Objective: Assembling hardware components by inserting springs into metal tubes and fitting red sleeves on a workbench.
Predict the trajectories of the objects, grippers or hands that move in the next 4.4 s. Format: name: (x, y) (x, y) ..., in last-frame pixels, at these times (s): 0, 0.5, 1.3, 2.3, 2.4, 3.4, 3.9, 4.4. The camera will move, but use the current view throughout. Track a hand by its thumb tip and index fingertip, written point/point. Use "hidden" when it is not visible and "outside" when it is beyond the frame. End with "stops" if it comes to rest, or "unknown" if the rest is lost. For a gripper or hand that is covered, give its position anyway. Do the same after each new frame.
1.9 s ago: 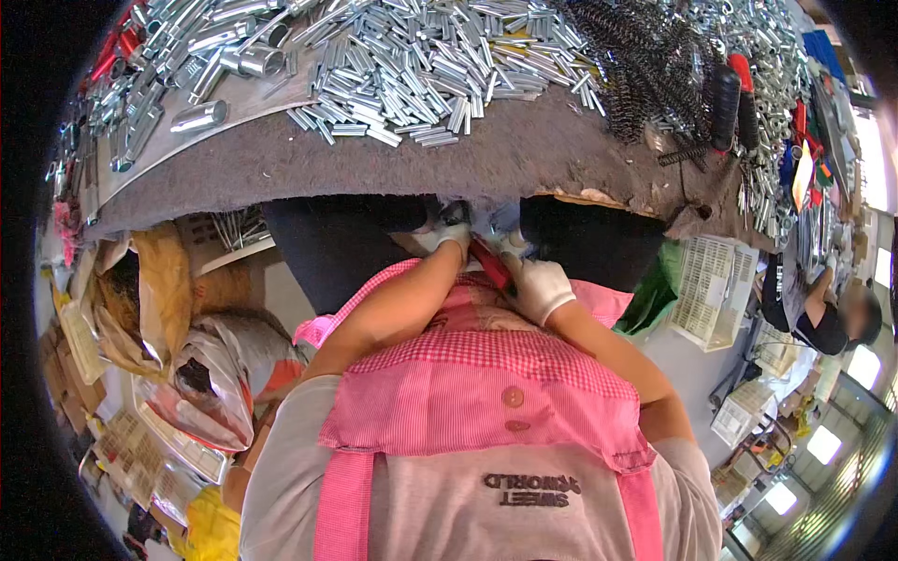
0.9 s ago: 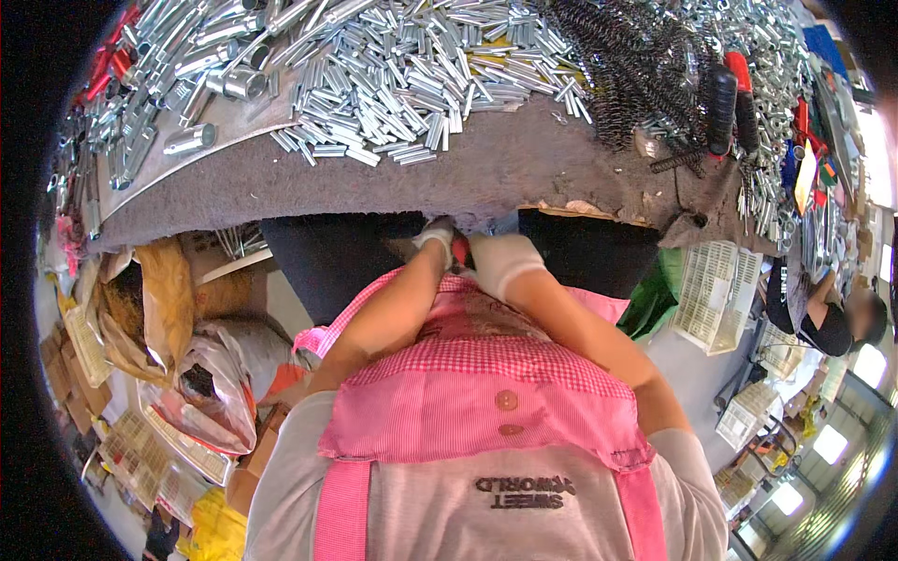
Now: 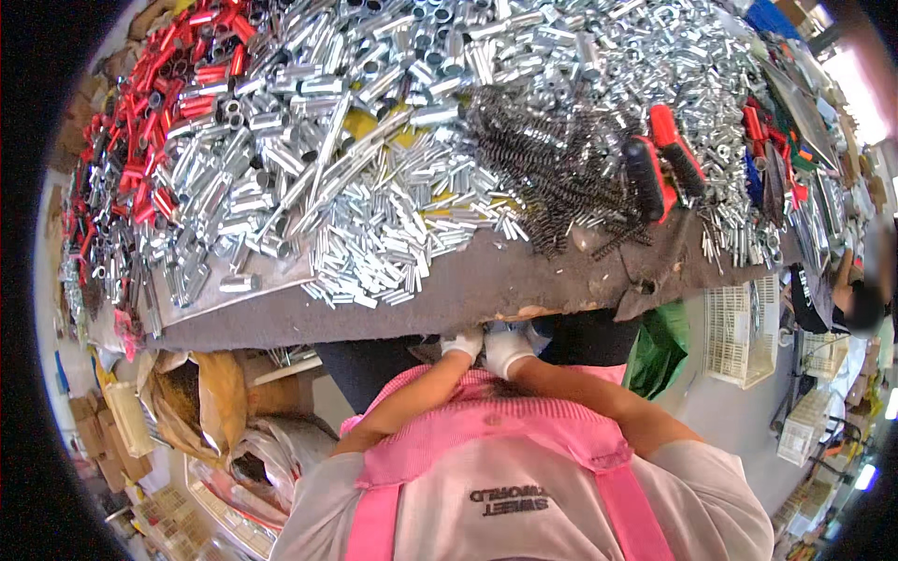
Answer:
assembled red-handled nail gun: (478, 349) (479, 348) (628, 478) (616, 466) (616, 466) hidden hidden hidden
long steel rod: (384, 129) hidden hidden hidden hidden (392, 120) (521, 175) (547, 220)
left hand: (476, 323)/(472, 323) (464, 336)/(466, 313) (525, 345)/(538, 327) (445, 330)/(445, 311) (450, 333)/(451, 315) (343, 188)/(334, 172) (441, 117)/(437, 98) (406, 226)/(431, 212)
right hand: (486, 348)/(488, 343) (490, 369)/(500, 354) (614, 512)/(611, 510) (572, 485)/(581, 481) (568, 486)/(578, 481) (435, 239)/(411, 234) (520, 248)/(522, 230) (590, 279)/(584, 247)

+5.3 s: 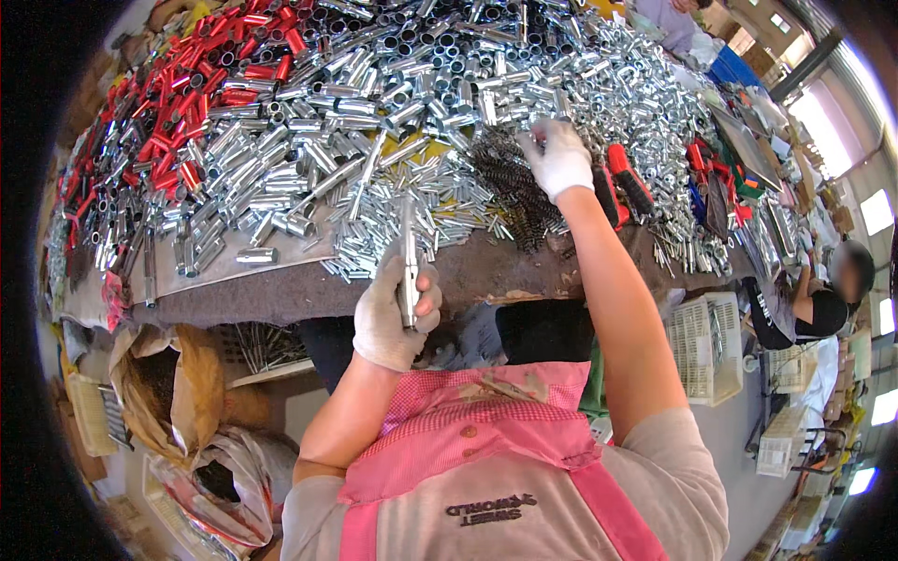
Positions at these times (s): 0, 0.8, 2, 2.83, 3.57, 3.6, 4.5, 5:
long steel rod: (408, 269) (414, 260) (403, 256) (404, 252) (451, 302) (451, 309) (394, 340) (385, 327)
short steel sleeve: (408, 304) (409, 298) (387, 302) hidden hidden hidden hidden hidden
wide steel tube: hidden hidden hidden hidden (502, 262) (491, 273) (415, 292) (390, 279)
left hand: (395, 255)/(413, 241) (405, 258)/(414, 236) (383, 251)/(408, 238) (404, 270)/(393, 248) (430, 315)/(441, 301) (437, 321)/(447, 308) (384, 317)/(410, 312) (372, 303)/(395, 292)
right hand: (523, 140)/(540, 128) (535, 92)/(547, 88) (472, 115)/(464, 122) (477, 46)/(483, 34) (477, 262)/(480, 264) (466, 278)/(470, 279) (449, 237)/(447, 219) (417, 285)/(399, 283)

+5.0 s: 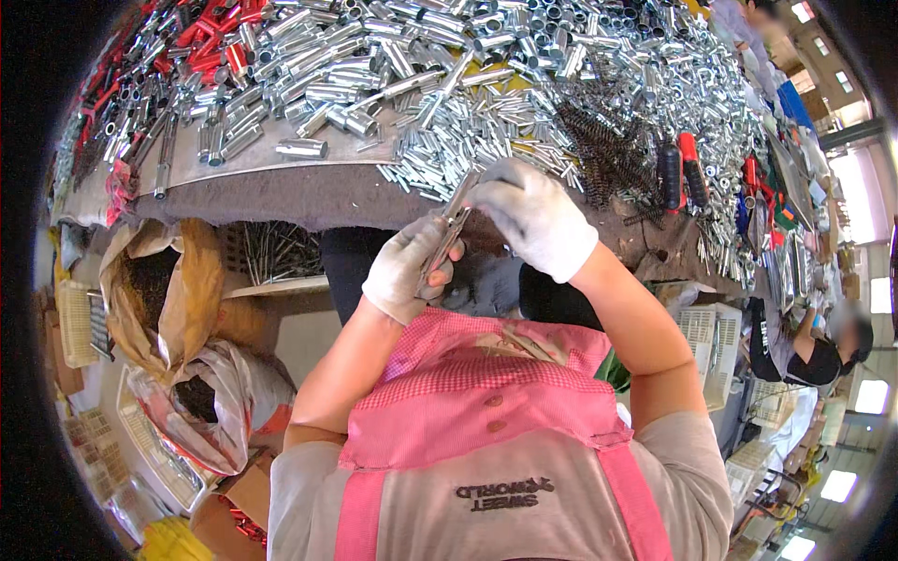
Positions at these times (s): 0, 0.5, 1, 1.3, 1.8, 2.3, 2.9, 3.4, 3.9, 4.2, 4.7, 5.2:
long steel rod: (439, 250) (431, 233) (359, 201) (360, 205) (361, 211) hidden hidden hidden hidden hidden hidden hidden
wide steel tube: (460, 198) (455, 201) (325, 136) (347, 159) (343, 126) (475, 197) (522, 255) hidden hidden hidden hidden hidden
red metal sleeve: hidden hidden hidden hidden (443, 24) (555, 150) (586, 257) (519, 271) (517, 232) (530, 255) (529, 248) (548, 257)
black coil spring: hidden hidden hidden hidden hidden hidden hidden hidden (611, 194) (592, 246) (551, 228) (533, 242)
red and black pistol grip: (671, 175) (671, 175) (671, 175) (671, 175) (671, 175) (671, 175) (671, 175) (671, 175) (671, 175) (671, 175) (670, 159) (629, 270)
left hand: (432, 220)/(456, 215) (441, 237)/(441, 213) (329, 158)/(347, 148) (349, 177)/(358, 162) (346, 151)/(359, 144) (464, 227)/(460, 216) (520, 285)/(502, 252) (518, 302)/(506, 250) (530, 266)/(515, 249) (539, 291)/(528, 250) (540, 277)/(530, 251) (571, 293)/(569, 261)
right hand: (492, 210)/(474, 204) (454, 216)/(456, 196) outside (316, 0)/outside (464, 38)/(461, 26) (573, 164)/(563, 124) (573, 276)/(561, 240) (534, 273)/(525, 251) (607, 198)/(609, 185) (617, 252)/(612, 239) (661, 167)/(684, 141) (666, 242)/(671, 195)

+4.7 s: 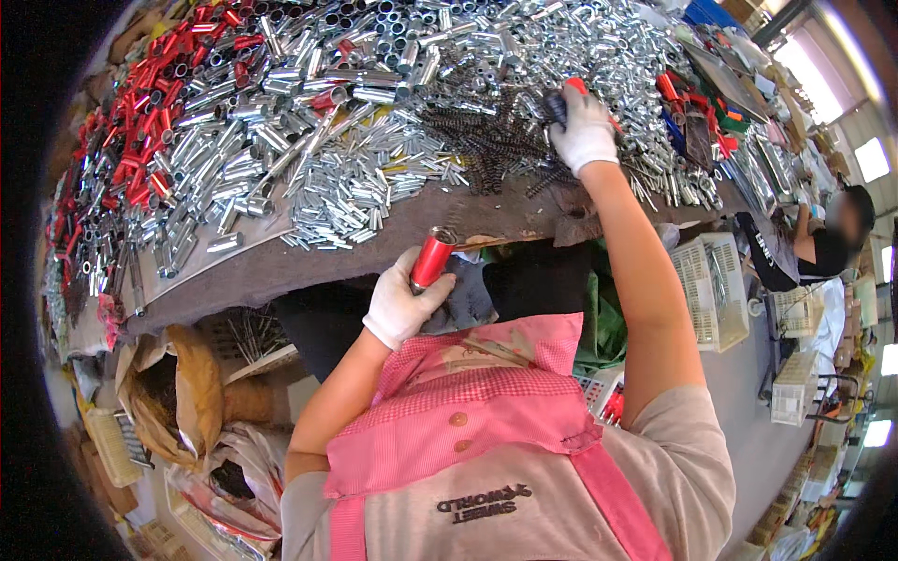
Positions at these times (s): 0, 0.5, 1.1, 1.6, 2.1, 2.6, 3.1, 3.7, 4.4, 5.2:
long steel rod: hidden hidden hidden hidden (318, 277) (314, 244) (343, 238) (374, 213) (453, 245) hidden
short steel sleeve: hidden hidden hidden hidden hidden (256, 212) (288, 202) (357, 175) (466, 225) (430, 224)
red metal sleeve: (432, 259) (436, 264) (388, 318) (444, 373) (379, 293) (384, 269) (416, 272) (396, 263) hidden hidden
black coil spring: (446, 233) (430, 253) (410, 278) hidden hidden hidden hidden hidden hidden hidden
red and black pistol grip: (560, 111) (516, 246) (499, 269) (488, 346) (464, 324) (450, 298) (479, 314) (432, 321) (361, 302) (362, 300)
small steel pin fitting: hidden hidden hidden hidden hidden hidden hidden hidden (494, 180) (440, 191)
left hand: (450, 284)/(437, 262) (468, 291)/(463, 259) (409, 337)/(399, 321) (447, 402)/(458, 382) (339, 273)/(323, 251) (283, 192)/(307, 178) (318, 194)/(344, 191) (351, 201)/(381, 189) (450, 251)/(461, 230) (423, 250)/(434, 227)
right hand: (555, 124)/(568, 87) (538, 202)/(533, 150) (492, 308)/(481, 265) (497, 343)/(477, 335) (451, 281)/(433, 326) (434, 327)/(426, 294) (495, 285)/(431, 298) (562, 99)/(559, 94) (504, 186)/(494, 162) (518, 30)/(498, 24)

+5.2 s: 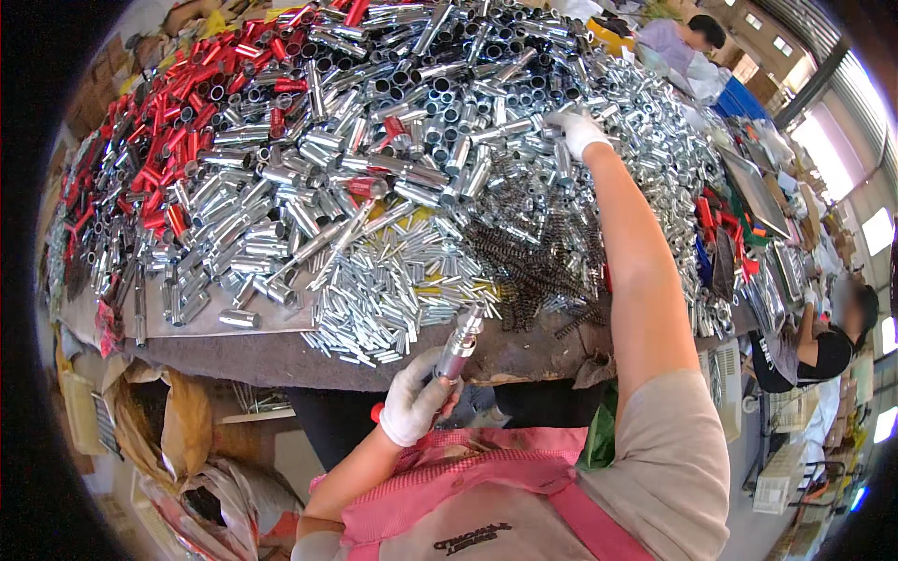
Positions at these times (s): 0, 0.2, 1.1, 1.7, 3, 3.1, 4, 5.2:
short steel sleeve: (456, 353) (456, 347) (471, 427) (478, 435) (380, 432) (398, 437) hidden hidden
red metal sleeve: hidden hidden hidden hidden (449, 453) (449, 452) (471, 434) hidden
red and black pistol grip: (379, 414) (378, 419) (343, 455) (343, 460) (514, 471) (509, 468) hidden hidden
steel nozzle tube: (553, 123) (569, 138) (506, 425) (508, 434) (347, 420) (376, 430) hidden hidden
left hand: (446, 380)/(459, 356) (448, 373)/(462, 351) (462, 448)/(473, 423) (465, 455)/(476, 434) (309, 375)/(320, 365) (347, 382)/(354, 380) (466, 417)/(464, 418) (446, 408)/(440, 400)
right hand: (565, 131)/(546, 120) (565, 155)/(564, 134) (522, 438)/(491, 411) (520, 423)/(497, 389) (487, 493)/(484, 449) (498, 488)/(497, 448) (475, 455)/(476, 429) (450, 428)/(456, 423)

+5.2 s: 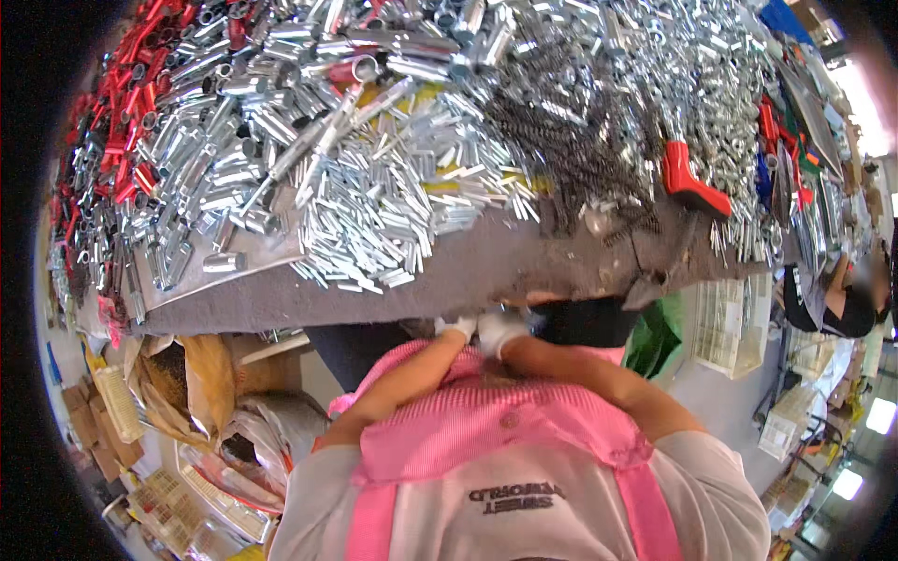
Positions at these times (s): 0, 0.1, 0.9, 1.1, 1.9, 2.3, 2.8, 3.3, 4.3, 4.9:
red metal sleeve: hidden hidden (638, 415) (638, 461) hidden hidden hidden hidden hidden hidden
red and black pistol grip: hidden hidden (662, 437) (626, 488) hidden hidden hidden hidden hidden hidden
left hand: (472, 314)/(465, 304) (469, 308)/(461, 298) (488, 291)/(513, 275) (324, 273)/(375, 226) (312, 206)/(304, 171) unknown
right hand: (477, 338)/(483, 331) (479, 338)/(484, 330) (646, 456)/(672, 435) (625, 491)/(621, 490) (570, 477)/(567, 477) (562, 480)/(567, 479) (557, 479)/(569, 487) (570, 480)/(586, 491) (571, 463)/(577, 459) (451, 189)/(440, 175)

